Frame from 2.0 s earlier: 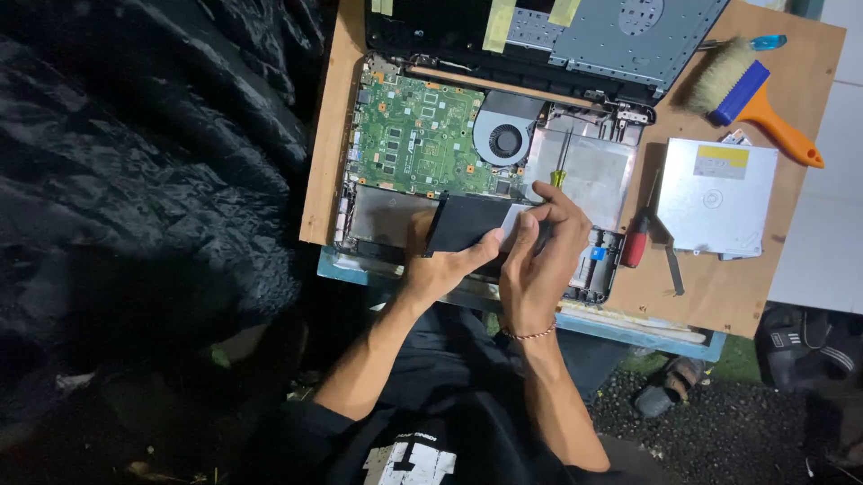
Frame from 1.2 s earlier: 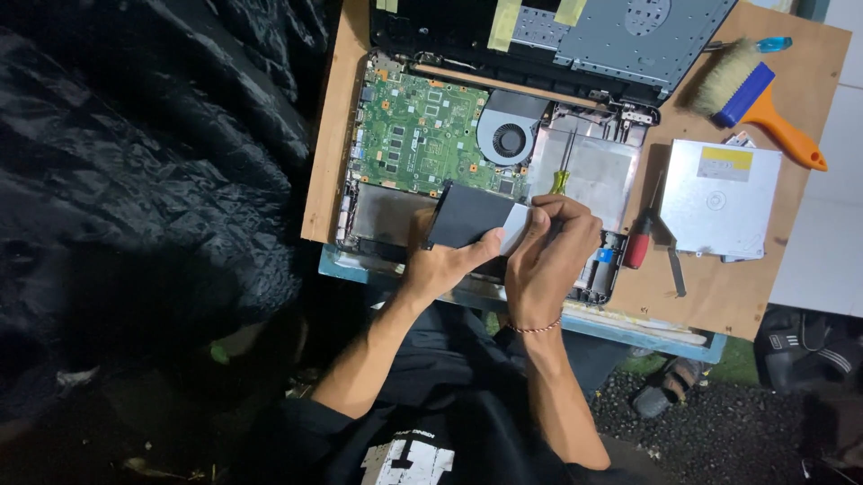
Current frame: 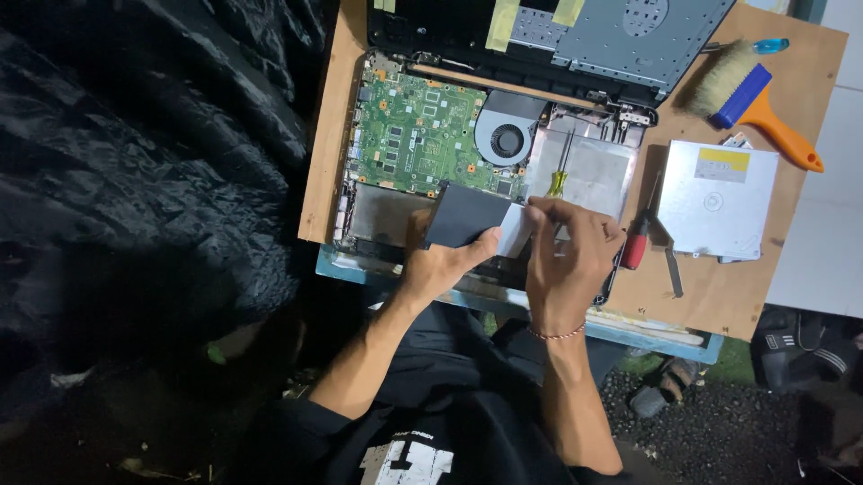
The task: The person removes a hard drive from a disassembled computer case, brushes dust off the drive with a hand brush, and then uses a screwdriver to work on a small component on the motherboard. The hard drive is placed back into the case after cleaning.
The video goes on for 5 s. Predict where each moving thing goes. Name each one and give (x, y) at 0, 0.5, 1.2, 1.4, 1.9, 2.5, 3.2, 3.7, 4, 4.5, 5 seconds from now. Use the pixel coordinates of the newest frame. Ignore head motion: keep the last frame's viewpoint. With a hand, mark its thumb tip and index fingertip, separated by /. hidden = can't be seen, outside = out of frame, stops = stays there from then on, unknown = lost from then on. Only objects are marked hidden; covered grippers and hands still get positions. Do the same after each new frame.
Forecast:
black and silver laptop battery with yellow edges: (496, 224) (498, 236) (501, 246) (498, 246) (490, 244) (495, 239) (498, 236) (493, 228) (493, 228) (492, 233) (488, 225)
left hand: (498, 222)/(489, 229) (507, 233)/(477, 258) (503, 246)/(465, 263) (499, 247)/(466, 264) (461, 257)/(455, 265) (487, 253)/(489, 243) (497, 249)/(493, 196) (490, 246)/(478, 181) (493, 252)/(482, 189) (489, 256)/(481, 195) (491, 252)/(472, 197)
right hand: (536, 202)/(532, 209) (542, 212)/(544, 208) (544, 228)/(543, 220) (546, 230)/(543, 221) (551, 222)/(552, 196) (568, 216)/(563, 189) (546, 238)/(533, 237) (524, 234)/(514, 239) (526, 236)/(515, 242) (515, 247)/(511, 244) (511, 267)/(503, 256)

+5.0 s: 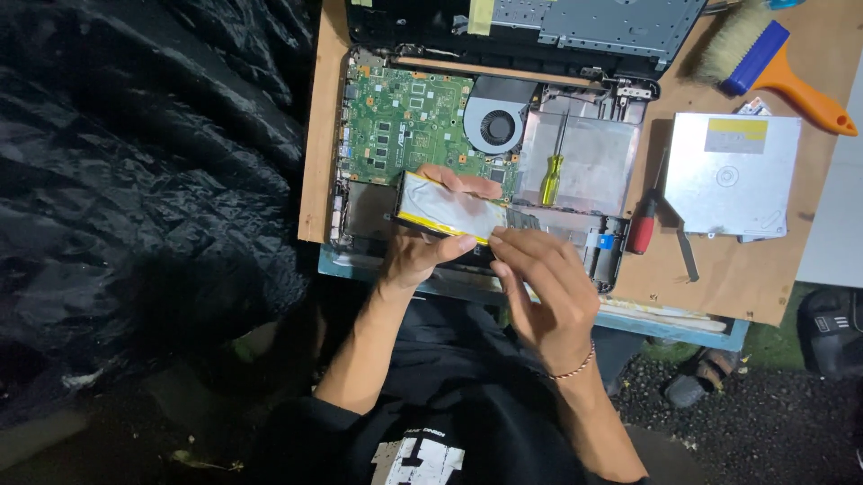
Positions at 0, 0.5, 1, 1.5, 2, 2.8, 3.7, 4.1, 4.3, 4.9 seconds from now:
black and silver laptop battery with yellow edges: (472, 217) (467, 218) (475, 217) (484, 193) (481, 196) (478, 193) (481, 197) (482, 196) (485, 194) (496, 213)
left hand: (477, 244)/(458, 188) (475, 241)/(448, 194) (482, 249)/(456, 194) (466, 210)/(460, 196) (482, 198)/(463, 207) (464, 200)/(445, 190) (472, 201)/(452, 190) (463, 203)/(441, 184) (461, 203)/(438, 180) (498, 235)/(461, 160)
right hand: (496, 259)/(486, 248) (482, 257)/(478, 254) (494, 252)/(494, 246) (545, 163)/(535, 169) (521, 171)/(516, 172) (498, 234)/(489, 227) (495, 253)/(503, 229) (512, 279)/(501, 227) (530, 268)/(551, 228) (513, 242)/(568, 196)

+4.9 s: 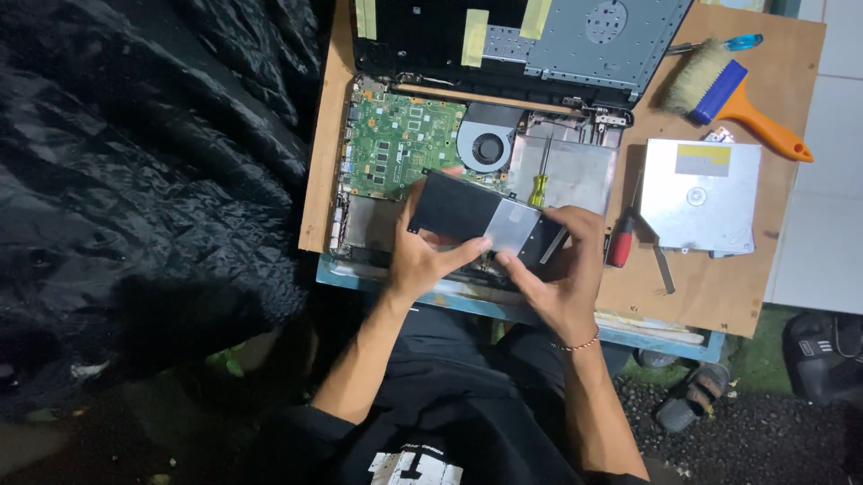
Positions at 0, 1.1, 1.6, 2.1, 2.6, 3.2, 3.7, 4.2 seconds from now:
black and silver laptop battery with yellow edges: (487, 222) (490, 201) (483, 202) (485, 201) (483, 195) (477, 191) stops
left hand: (488, 242)/(455, 173) (491, 250)/(484, 217) (475, 247)/(455, 204) (480, 247)/(463, 199) (484, 243)/(463, 197) (484, 240)/(459, 212) (477, 235)/(454, 206) (476, 238)/(455, 195)
right hand: (503, 251)/(553, 208) (527, 241)/(564, 191) (523, 243)/(544, 202) (526, 239)/(541, 197) (520, 226)/(548, 178) (504, 238)/(542, 183) (501, 237)/(536, 178) (494, 236)/(528, 180)

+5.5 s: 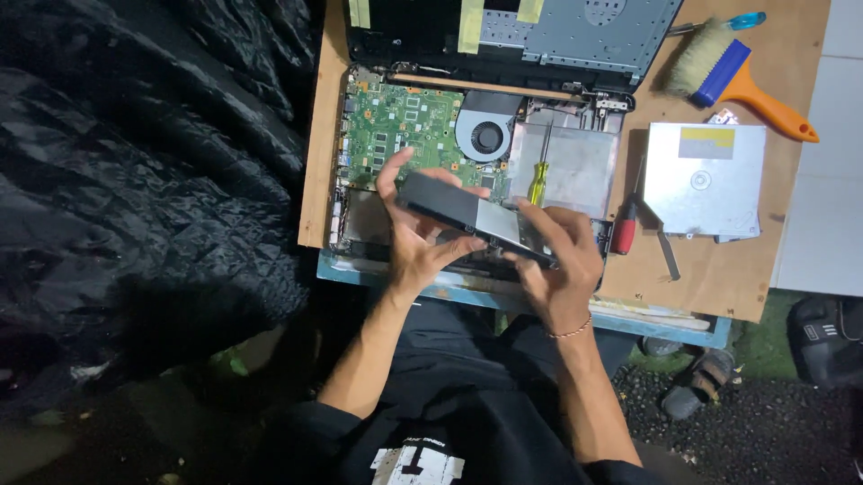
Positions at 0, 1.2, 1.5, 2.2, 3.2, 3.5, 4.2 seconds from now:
black and silver laptop battery with yellow edges: (476, 220) (518, 238) (520, 235) (509, 224) (485, 200) (485, 187) (492, 183)
left hand: (487, 246)/(407, 153) (475, 214)/(448, 245) (474, 210)/(444, 241) (481, 216)/(478, 219) (456, 198)/(436, 183) (458, 193)/(442, 170) (488, 223)/(454, 168)
right hand: (502, 249)/(522, 201) (562, 220)/(554, 230) (586, 212)/(562, 222) (623, 220)/(602, 201) (666, 255)/(686, 254) (669, 257)/(669, 256) (789, 128)/(787, 119)

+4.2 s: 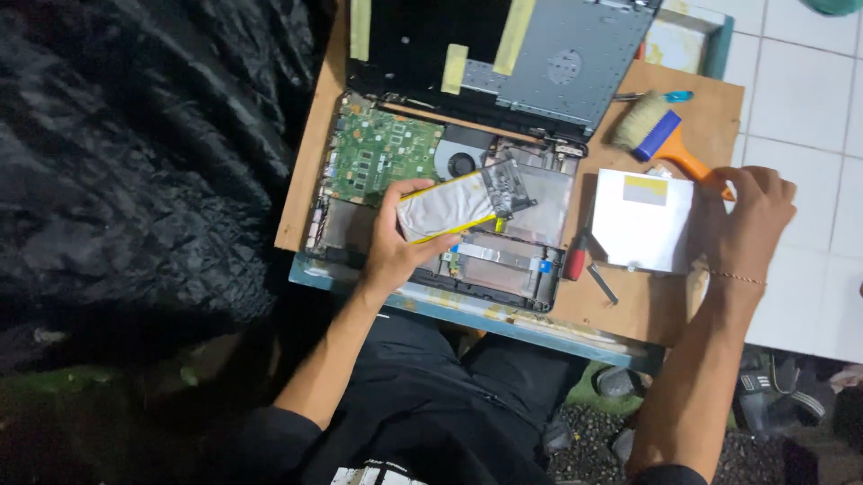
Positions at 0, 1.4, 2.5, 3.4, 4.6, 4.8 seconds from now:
black and silver laptop battery with yellow edges: (462, 203) (451, 189) (437, 205) (457, 216) (447, 196) (447, 203)
orange-handled paintbrush: (669, 145) (519, 244) (521, 255) (544, 240) (586, 251) (593, 243)
left hand: (456, 238)/(430, 187) (437, 209)/(412, 198) (463, 216)/(426, 192) (468, 244)/(447, 213) (432, 223)/(417, 205) (433, 226)/(417, 214)
right hand: (710, 186)/(708, 178) (593, 278)/(582, 278) (544, 258)/(552, 252) (571, 257)/(569, 251) (618, 277)/(607, 261) (615, 272)/(613, 248)

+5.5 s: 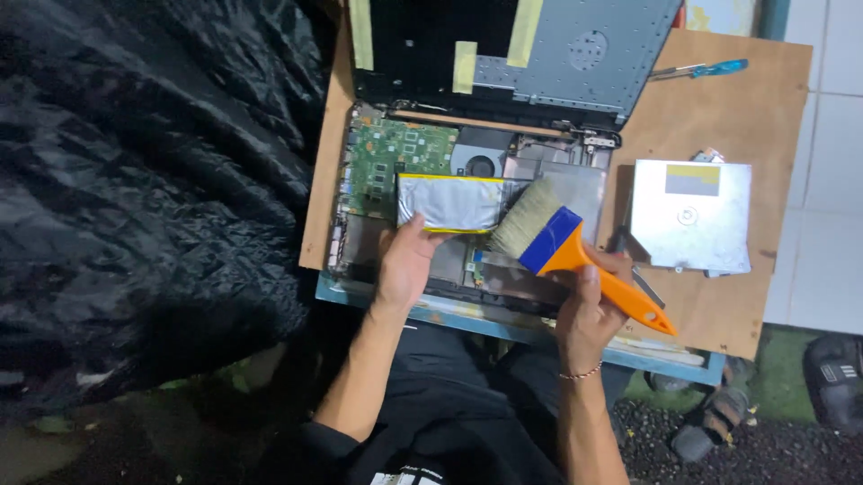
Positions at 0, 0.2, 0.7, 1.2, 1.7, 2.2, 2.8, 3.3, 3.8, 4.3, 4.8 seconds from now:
black and silver laptop battery with yellow edges: (467, 205) (449, 208) (442, 207) (439, 204) (435, 219) (455, 235) (457, 253) (457, 253) (463, 261) (471, 266) (478, 277)
orange-handled paintbrush: (565, 252) (594, 248) (573, 258) (561, 270) (568, 282) (565, 279) (540, 283) (553, 263) (571, 253) (602, 241) (565, 238)
left hand: (420, 210)/(430, 215) (423, 214)/(423, 200) (442, 226)/(428, 204) (438, 221)/(421, 199) (450, 227)/(431, 206) (475, 233)/(466, 225) (491, 231)/(479, 238) (486, 231)/(473, 245) (486, 251)/(473, 257) (501, 297)/(481, 218) (502, 306)/(510, 224)
right hand: (595, 267)/(586, 251) (619, 269)/(616, 249) (612, 268)/(596, 253) (597, 268)/(580, 261) (611, 276)/(604, 266) (611, 273)/(610, 261) (567, 272)/(556, 269) (590, 264)/(580, 259) (610, 262)/(602, 257) (629, 266)/(631, 246) (569, 269)/(582, 239)

